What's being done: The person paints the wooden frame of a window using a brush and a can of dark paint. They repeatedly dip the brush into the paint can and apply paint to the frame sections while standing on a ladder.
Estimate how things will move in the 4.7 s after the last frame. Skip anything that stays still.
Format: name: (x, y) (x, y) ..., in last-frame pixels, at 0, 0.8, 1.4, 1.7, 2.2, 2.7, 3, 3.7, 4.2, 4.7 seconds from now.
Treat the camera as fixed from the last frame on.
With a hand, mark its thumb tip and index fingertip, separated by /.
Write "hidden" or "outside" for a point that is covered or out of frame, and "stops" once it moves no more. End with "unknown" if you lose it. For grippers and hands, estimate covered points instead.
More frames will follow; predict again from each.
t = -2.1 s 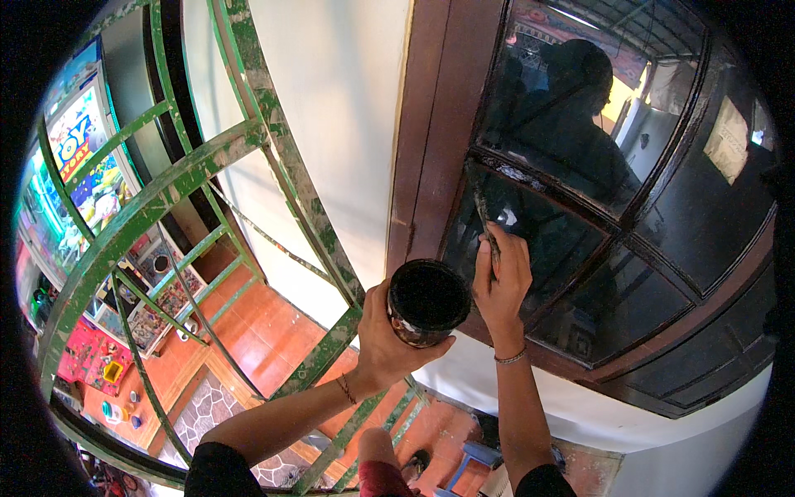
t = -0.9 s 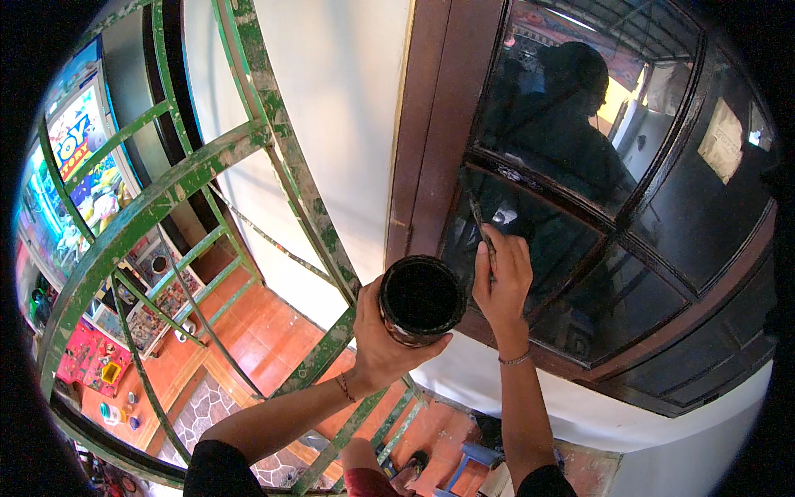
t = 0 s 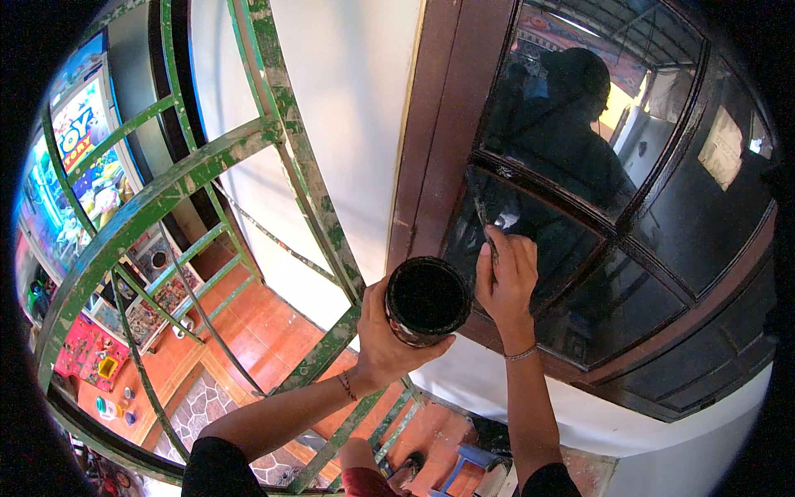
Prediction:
open can of dark paint: (427, 301) (428, 300) (427, 300) (426, 300) (420, 300) (425, 311) (450, 352) (458, 392) (458, 384) (459, 385)
small paintbrush: (483, 219) (489, 213) (478, 220) (476, 230) (470, 243) (474, 247) (467, 251) (475, 241) (470, 248) (479, 230)
left hand: (449, 336)/(401, 273) (447, 336)/(398, 272) (448, 335)/(399, 272) (446, 334)/(398, 273) (442, 335)/(394, 275) (443, 348)/(403, 280) (446, 393)/(437, 308) (432, 428)/(463, 343) (434, 422)/(457, 336) (435, 418)/(458, 336)
right hand: (489, 242)/(492, 226) (488, 240)/(491, 223) (484, 242)/(487, 224) (478, 253)/(482, 236) (474, 263)/(479, 245) (476, 263)/(481, 248) (471, 267)/(475, 250) (476, 264)/(479, 248) (474, 268)/(476, 254) (485, 247)/(485, 235)

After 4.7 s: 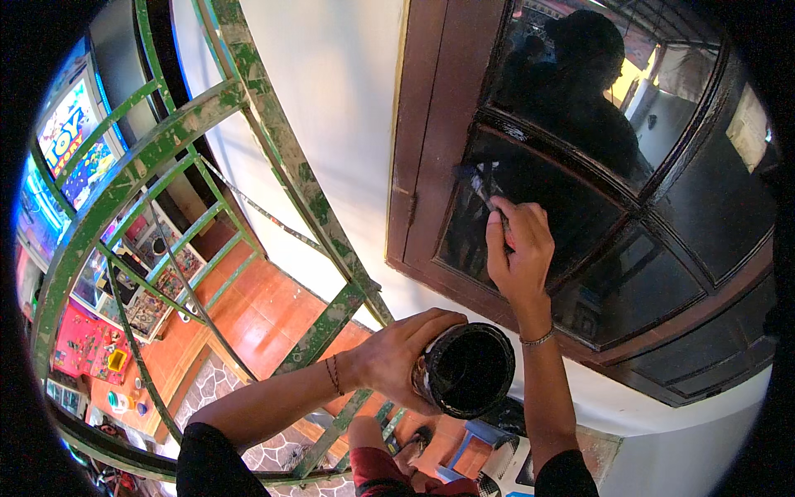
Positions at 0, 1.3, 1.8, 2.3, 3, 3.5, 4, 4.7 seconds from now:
small paintbrush: (487, 198) (471, 229) (481, 220) (476, 232) (459, 250) (459, 251) (501, 196) (453, 264)
right hand: (494, 217)/(494, 203) (479, 243)/(480, 227) (486, 237)/(487, 220) (477, 257)/(480, 241) (465, 263)/(467, 248) (465, 264)/(466, 250) (496, 218)/(499, 198) (457, 278)/(458, 263)

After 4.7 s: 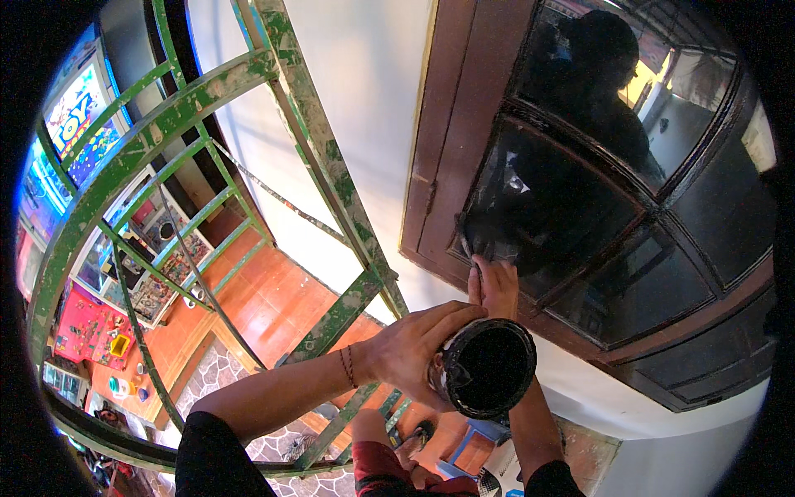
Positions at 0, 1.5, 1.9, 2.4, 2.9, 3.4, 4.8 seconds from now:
open can of dark paint: (484, 368) (485, 368) (484, 368) (485, 368) (483, 351) (474, 346) (478, 326)
small paintbrush: (470, 252) (462, 266) (462, 269) (461, 270) (620, 328) (501, 355) (525, 338)
left hand: (456, 402)/(483, 309) (453, 401)/(483, 308) (454, 401)/(486, 308) (454, 401)/(483, 309) (458, 391)/(481, 295) (455, 385)/(478, 293) (464, 372)/(466, 274)
right hand: (474, 267)/(475, 252) (463, 288)/(466, 266) (469, 289)/(465, 267) (459, 300)/(463, 270) (635, 338)/(646, 329) (511, 371)/(499, 352) (536, 360)/(539, 341)

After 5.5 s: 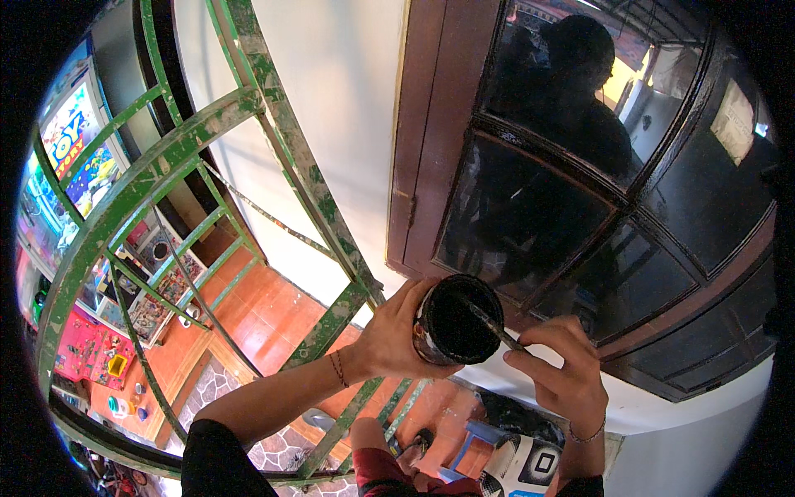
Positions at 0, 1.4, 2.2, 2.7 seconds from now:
open can of dark paint: (458, 321) (473, 374) (472, 358) (412, 279)
small paintbrush: (499, 332) (457, 282) (463, 270) (467, 298)
left hand: (455, 365)/(437, 277) (447, 409)/(471, 322) (450, 395)/(460, 306) (435, 326)/(395, 253)
right hand: (519, 376)/(506, 356) (460, 290)/(460, 281) (472, 292)/(472, 276) (461, 303)/(465, 292)

